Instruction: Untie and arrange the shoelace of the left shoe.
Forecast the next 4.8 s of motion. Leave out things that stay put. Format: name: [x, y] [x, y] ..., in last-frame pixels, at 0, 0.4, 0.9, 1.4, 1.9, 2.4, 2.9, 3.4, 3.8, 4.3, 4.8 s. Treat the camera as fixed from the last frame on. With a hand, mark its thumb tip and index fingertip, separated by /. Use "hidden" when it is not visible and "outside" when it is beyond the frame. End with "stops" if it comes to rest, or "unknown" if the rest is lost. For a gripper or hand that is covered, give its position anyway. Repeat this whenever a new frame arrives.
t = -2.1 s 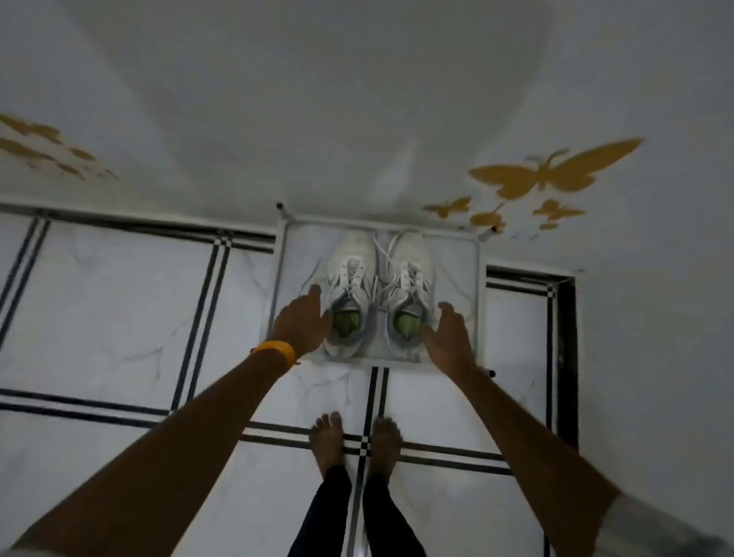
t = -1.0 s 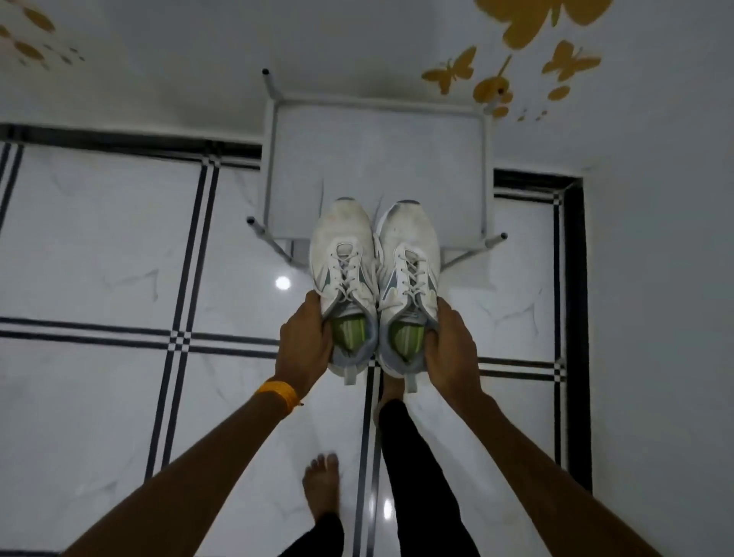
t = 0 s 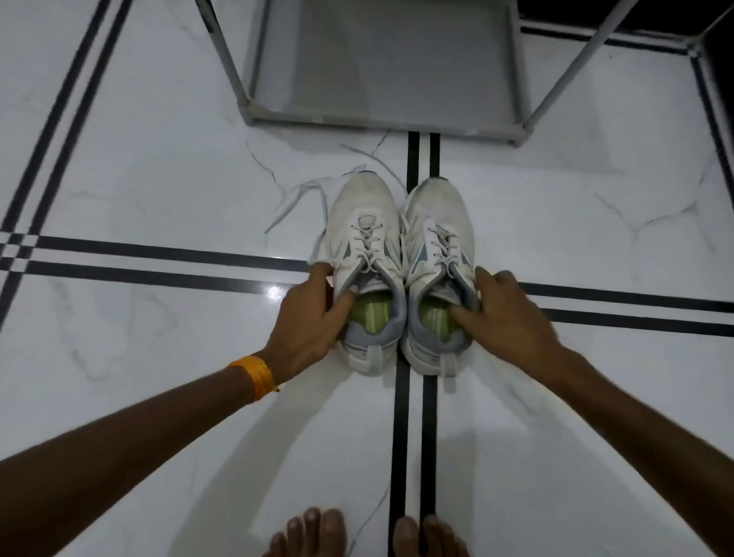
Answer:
white sneaker with green insole: [367, 271] [367, 282] [366, 290] [365, 296] [367, 329] [367, 329] [368, 331] [369, 309] [369, 319] [365, 304] [365, 279]
left hand: [353, 281]/[346, 273] [350, 264]/[344, 271] [358, 270]/[325, 270] [324, 220]/[290, 248] [436, 129]/[391, 115] [437, 84]/[414, 137] [408, 176]/[431, 51] [407, 131]/[383, 147] [375, 132]/[360, 140] [280, 162]/[276, 147] [268, 253]/[248, 225]
right hand: [453, 301]/[471, 282] [404, 272]/[396, 281] [379, 277]/[412, 290] [406, 257]/[447, 268] outside/[463, 32] [402, 145]/[402, 154] outside/[400, 9] [429, 133]/[413, 137] [404, 105]/[393, 143] [521, 145]/[541, 177] [515, 247]/[535, 247]

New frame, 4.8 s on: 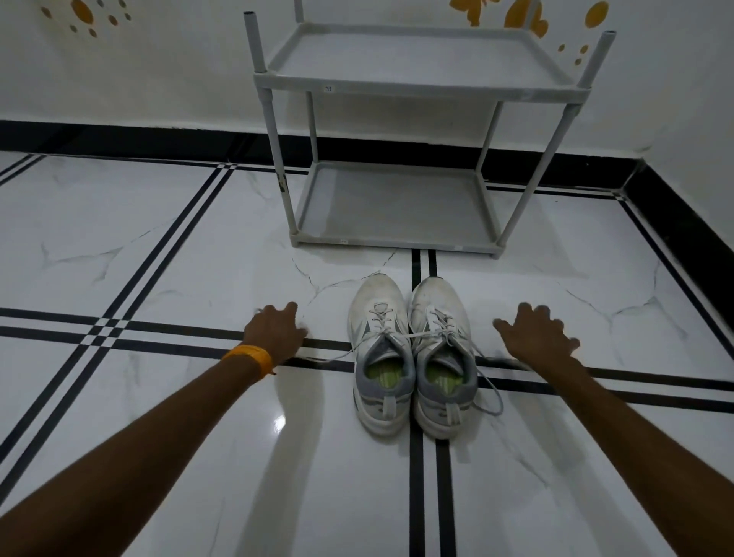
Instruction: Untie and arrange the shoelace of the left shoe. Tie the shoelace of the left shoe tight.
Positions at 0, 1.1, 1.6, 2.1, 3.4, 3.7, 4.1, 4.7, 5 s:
left hand: [305, 328]/[291, 308] [363, 338]/[353, 348] [365, 335]/[355, 343] [366, 304]/[372, 300] [391, 308]/[377, 312] [391, 314]/[390, 312] [374, 321]/[383, 315] [381, 320]/[380, 332] [375, 323]/[382, 328]
right hand: [501, 323]/[520, 324] [393, 341]/[394, 345] [383, 310]/[378, 304] [383, 311]/[383, 300] [388, 327]/[389, 304] [388, 326]/[397, 315] [386, 324]/[391, 318] [386, 325]/[392, 304] [391, 315]/[402, 316]

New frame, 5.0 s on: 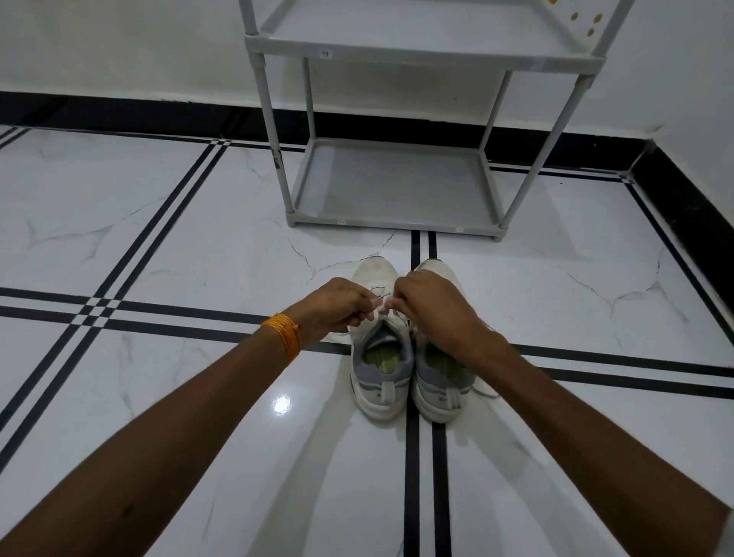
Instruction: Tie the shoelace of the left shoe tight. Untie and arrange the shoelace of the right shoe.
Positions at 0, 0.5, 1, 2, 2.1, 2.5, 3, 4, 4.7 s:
white sneaker with green insole: [380, 338] [376, 338] [374, 338] [370, 339] [370, 339] [368, 338] [369, 334] [330, 344] [346, 341]
left hand: [373, 306]/[380, 310] [352, 310]/[351, 313] [334, 315]/[331, 312] [320, 319]/[321, 332] [326, 316]/[324, 322] [373, 312]/[375, 303] [354, 310]/[349, 328] [345, 277]/[332, 268] [420, 322]/[422, 326]
right hand: [388, 297]/[400, 299] [427, 312]/[439, 318] [446, 312]/[451, 317] [445, 333]/[439, 308] [444, 318]/[451, 307] [402, 325]/[407, 324] [400, 307]/[414, 334] [400, 299]/[395, 282] [463, 327]/[473, 335]

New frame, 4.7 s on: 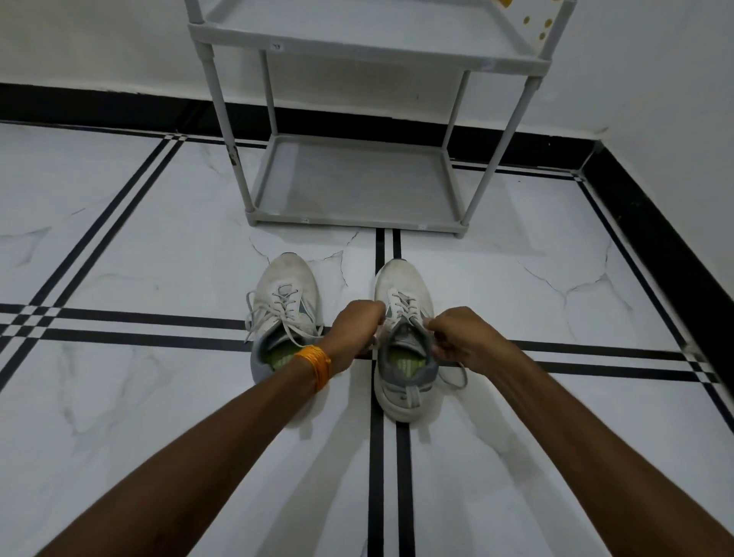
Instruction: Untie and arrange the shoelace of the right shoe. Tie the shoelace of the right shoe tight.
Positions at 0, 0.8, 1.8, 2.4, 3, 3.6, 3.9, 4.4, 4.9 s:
white sneaker with green insole: [404, 339] [393, 341] [395, 349] [393, 348] [396, 347] [396, 348] [394, 347] [392, 345] [388, 343]
left hand: [382, 320]/[383, 324] [390, 327]/[372, 325] [440, 270]/[428, 263] [420, 211]/[413, 229] [403, 216]/[404, 179] [419, 265]/[403, 269] [404, 202]/[403, 238] [324, 256]/[330, 251] [356, 287]/[362, 275]
right hand: [425, 323]/[434, 331] [399, 337]/[436, 333] [408, 202]/[430, 213] [405, 243]/[409, 249] [432, 133]/[418, 140] [423, 250]/[416, 252] [402, 205]/[414, 224] [507, 273]/[512, 278] [441, 317]/[451, 320]

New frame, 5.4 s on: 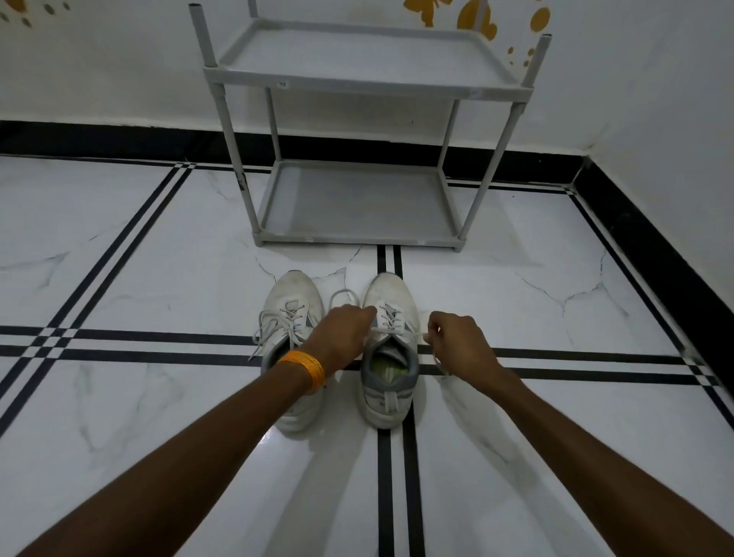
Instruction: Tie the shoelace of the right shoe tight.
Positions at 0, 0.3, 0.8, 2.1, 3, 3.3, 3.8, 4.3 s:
left hand: [368, 334]/[366, 325] [357, 342]/[358, 335] [361, 343]/[360, 339] [393, 313]/[396, 311] [400, 316]/[394, 314] [401, 318]/[392, 322] [394, 315]/[391, 321] [383, 329]/[384, 325]
right hand: [431, 330]/[433, 340] [432, 344]/[436, 353] [395, 318]/[387, 321] [391, 327]/[390, 305] [392, 335]/[385, 307] [395, 332]/[387, 308] [395, 329]/[404, 313] [400, 327]/[410, 326]

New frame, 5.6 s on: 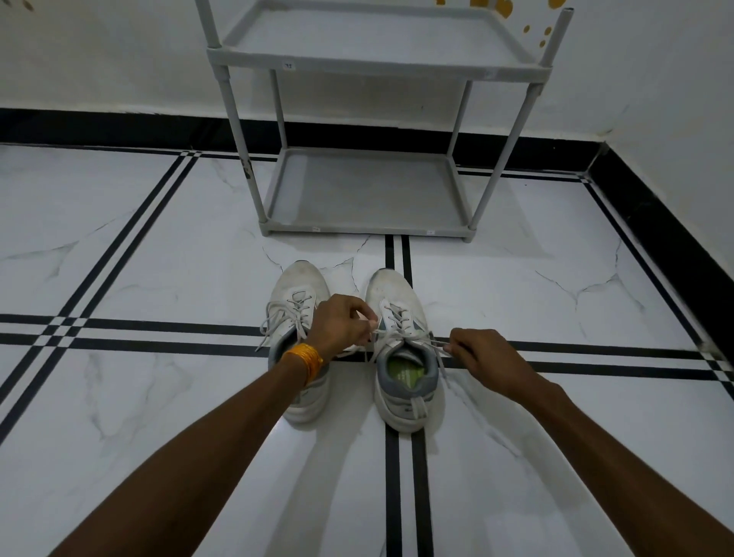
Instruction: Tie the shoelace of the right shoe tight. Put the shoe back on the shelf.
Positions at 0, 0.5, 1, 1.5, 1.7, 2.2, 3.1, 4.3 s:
white sneaker with green insole: [297, 335] [297, 335] [297, 335] [297, 335] [297, 335] [297, 335] [297, 335] [319, 323]
white sneaker with green insole: [401, 349] [393, 339] [395, 337] [395, 339] [393, 339] [392, 338] [391, 342] [379, 324]
left hand: [374, 324]/[374, 322] [337, 321]/[338, 312] [334, 314]/[341, 299] [330, 316]/[341, 298] [334, 313]/[343, 290] [387, 320]/[386, 308] [367, 325]/[362, 338] [303, 331]/[302, 323]
right hand: [447, 344]/[461, 357] [448, 330]/[452, 341] [452, 337]/[459, 353] [457, 346]/[462, 355] [449, 317]/[451, 331] [411, 324]/[423, 334] [415, 329]/[428, 342] [399, 330]/[399, 331]

